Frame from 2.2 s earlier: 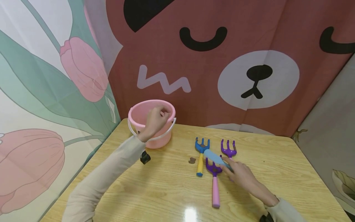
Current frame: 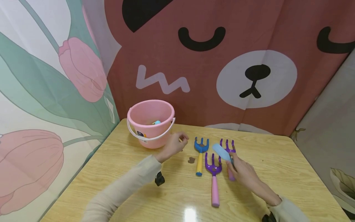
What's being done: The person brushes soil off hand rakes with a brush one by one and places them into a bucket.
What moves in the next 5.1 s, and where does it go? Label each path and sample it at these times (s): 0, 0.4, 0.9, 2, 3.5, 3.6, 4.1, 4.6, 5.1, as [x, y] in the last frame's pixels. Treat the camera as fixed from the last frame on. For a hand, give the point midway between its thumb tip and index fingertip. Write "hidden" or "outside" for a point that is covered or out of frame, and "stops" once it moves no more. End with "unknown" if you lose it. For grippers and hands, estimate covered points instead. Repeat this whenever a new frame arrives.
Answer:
blue hand rake with yellow handle: [200, 156] [200, 156] [200, 156] [201, 156] [197, 155] [196, 156] [194, 155] stops
left hand: [189, 140] [194, 148] [197, 159] [201, 166] [199, 162] [199, 161] [196, 160] stops
right hand: [229, 159] [227, 158] [226, 159] [226, 160] [225, 160] [225, 160] [224, 160] [224, 160] [221, 158]

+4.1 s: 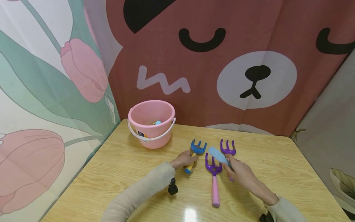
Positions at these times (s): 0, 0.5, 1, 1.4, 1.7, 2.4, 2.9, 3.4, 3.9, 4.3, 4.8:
light blue brush: [220, 158] [220, 158] [217, 156] [214, 153] [212, 152] [211, 150] [216, 150] [211, 154] [213, 148] [212, 150] [208, 149]
blue hand rake with yellow handle: [194, 155] [192, 154] [192, 155] [192, 156] [192, 157] [193, 158] [193, 158] [193, 159] [192, 160] [192, 160] [193, 163]
left hand: [197, 160] [197, 160] [197, 159] [196, 161] [196, 162] [198, 163] [197, 164] [198, 164] [197, 165] [196, 166] [196, 169]
right hand: [225, 160] [225, 160] [222, 158] [220, 156] [216, 155] [216, 154] [220, 153] [216, 157] [217, 151] [216, 153] [212, 152]

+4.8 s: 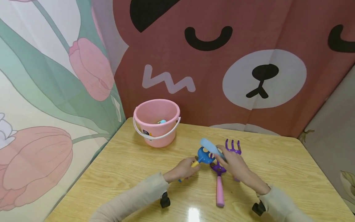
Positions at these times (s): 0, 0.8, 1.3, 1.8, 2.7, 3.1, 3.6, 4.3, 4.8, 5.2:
light blue brush: [213, 149] [220, 146] [217, 150] [213, 152] [215, 151] [223, 150] [216, 150] stops
right hand: [217, 152] [223, 149] [222, 153] [219, 154] [219, 154] [226, 151] [220, 153] stops

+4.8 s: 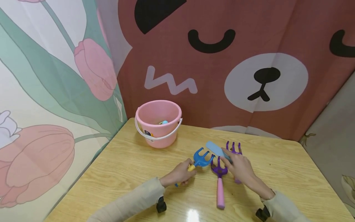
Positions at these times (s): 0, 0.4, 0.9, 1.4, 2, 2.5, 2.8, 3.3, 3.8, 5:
light blue brush: [219, 151] [219, 151] [218, 151] [217, 151] [216, 152] [211, 156] [211, 157] [210, 155] [217, 154] [222, 157]
blue hand rake with yellow handle: [194, 166] [193, 166] [193, 166] [192, 165] [194, 166] [195, 166] [195, 165] [195, 164] [194, 163] [187, 145]
left hand: [197, 171] [197, 171] [198, 171] [198, 169] [200, 169] [201, 170] [201, 170] [202, 169] [200, 168] [189, 150]
right hand: [223, 154] [223, 154] [222, 154] [222, 154] [221, 155] [216, 158] [216, 159] [215, 157] [221, 156] [226, 160]

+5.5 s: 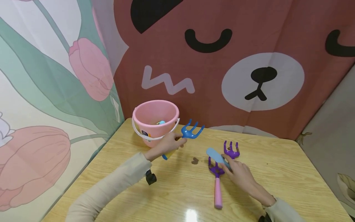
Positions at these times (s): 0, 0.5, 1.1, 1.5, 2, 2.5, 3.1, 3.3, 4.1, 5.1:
blue hand rake with yellow handle: [182, 139] [178, 132] [167, 125] [162, 120] [157, 119] [156, 118] [157, 119] [158, 121] [154, 123] [155, 124]
left hand: [187, 143] [182, 135] [173, 125] [166, 121] [161, 119] [159, 117] [157, 118] [156, 117] [157, 115] [161, 108]

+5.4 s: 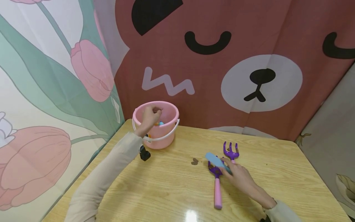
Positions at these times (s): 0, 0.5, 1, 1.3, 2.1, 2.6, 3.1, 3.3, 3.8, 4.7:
light blue brush: [218, 162] [219, 161] [219, 161] [222, 160] [226, 159] [227, 160] stops
left hand: [163, 110] [162, 110] [167, 113] [169, 114] [179, 123] [184, 133] [193, 143] [194, 147] [199, 159] [212, 180]
right hand: [222, 164] [223, 163] [224, 163] [226, 162] [228, 160] stops

